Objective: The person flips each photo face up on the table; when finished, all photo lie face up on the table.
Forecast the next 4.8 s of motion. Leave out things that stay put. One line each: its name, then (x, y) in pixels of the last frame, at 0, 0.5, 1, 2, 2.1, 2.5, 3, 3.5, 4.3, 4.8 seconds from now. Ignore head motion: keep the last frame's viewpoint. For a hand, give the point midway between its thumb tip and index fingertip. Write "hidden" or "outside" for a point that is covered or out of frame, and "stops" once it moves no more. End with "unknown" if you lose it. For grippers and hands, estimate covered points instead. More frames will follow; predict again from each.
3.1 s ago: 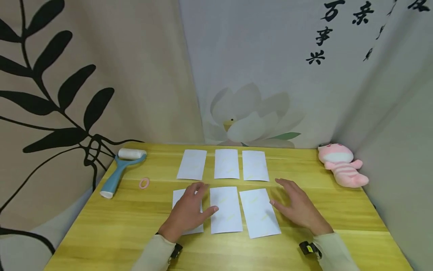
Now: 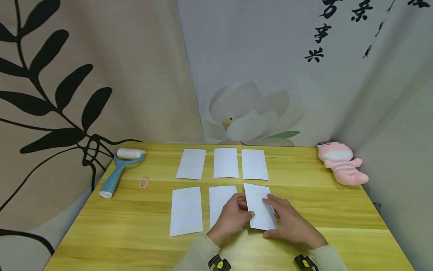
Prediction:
family portrait photo: (260, 206) (261, 205) (262, 206) (266, 203) (267, 203) (266, 200) (266, 200) (264, 203) stops
left hand: (246, 203) (250, 200) (258, 198) (266, 201) (263, 198) (246, 190) (245, 194) (244, 197) (245, 198) (236, 196)
right hand: (259, 217) (257, 208) (257, 198) (267, 192) (268, 192) (269, 189) (269, 191) (271, 193) (271, 198) (267, 194)

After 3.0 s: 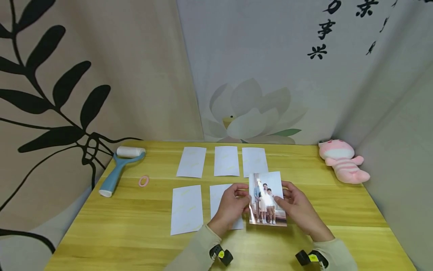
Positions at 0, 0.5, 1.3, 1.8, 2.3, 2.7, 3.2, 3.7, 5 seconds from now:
left hand: (246, 193) (245, 195) (246, 197) (237, 195) (217, 192) (208, 192) (210, 192) (211, 191) (213, 198)
right hand: (271, 189) (272, 192) (272, 197) (268, 193) (245, 192) (232, 195) (225, 205) (223, 213) (223, 213)

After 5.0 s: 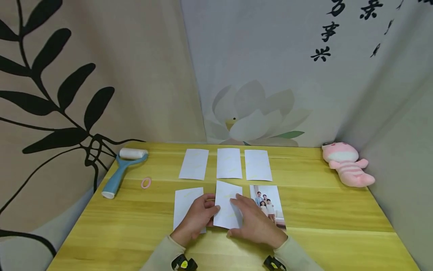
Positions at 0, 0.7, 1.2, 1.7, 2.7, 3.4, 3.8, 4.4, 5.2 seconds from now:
left hand: (215, 200) (225, 194) (233, 199) (224, 193) (210, 195) (210, 196) (209, 196) (194, 199) (173, 198)
right hand: (226, 215) (225, 194) (228, 191) (231, 191) (236, 193) (237, 197) (236, 198) (218, 198) (192, 204)

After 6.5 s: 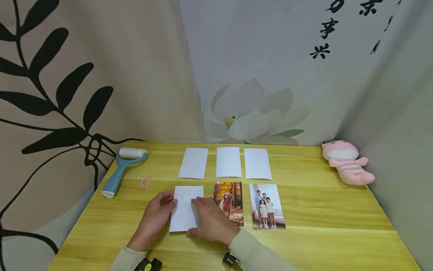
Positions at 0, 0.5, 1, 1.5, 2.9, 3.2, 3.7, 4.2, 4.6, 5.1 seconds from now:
left hand: (172, 196) (174, 201) (176, 193) (188, 191) (181, 192) (175, 193) (170, 195) (166, 193) (167, 193) (177, 187)
right hand: (186, 216) (186, 216) (187, 205) (189, 192) (202, 189) (197, 193) (195, 198) (191, 203) (193, 201) (204, 190)

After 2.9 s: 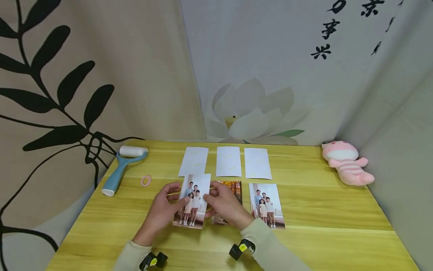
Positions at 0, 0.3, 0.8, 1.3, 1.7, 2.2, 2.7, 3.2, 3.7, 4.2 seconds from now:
family portrait photo: (192, 201) (188, 202) (183, 203) stops
left hand: (181, 190) (175, 192) (170, 193) (166, 192) (167, 192) (177, 186) (200, 178) (223, 171) (240, 166) (243, 167)
right hand: (202, 188) (197, 192) (195, 197) (191, 202) (193, 199) (205, 189) (226, 178) (246, 168) (260, 163) (259, 167)

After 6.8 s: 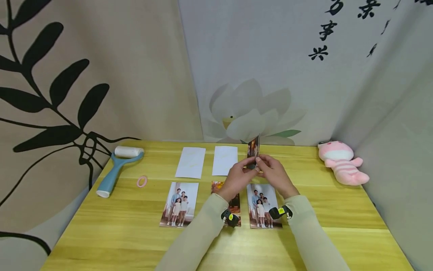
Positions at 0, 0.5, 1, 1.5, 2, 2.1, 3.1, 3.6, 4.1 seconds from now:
dark portrait photo of a man: (254, 154) (255, 157) (255, 157) (256, 157) (256, 158) (256, 158) (255, 163) stops
left hand: (254, 162) (258, 168) (247, 163) (240, 161) (240, 162) (240, 161) (241, 169) (240, 167) (237, 166)
right hand: (252, 156) (255, 158) (257, 157) (259, 158) (262, 157) (262, 158) (264, 165) (263, 166) (257, 161)

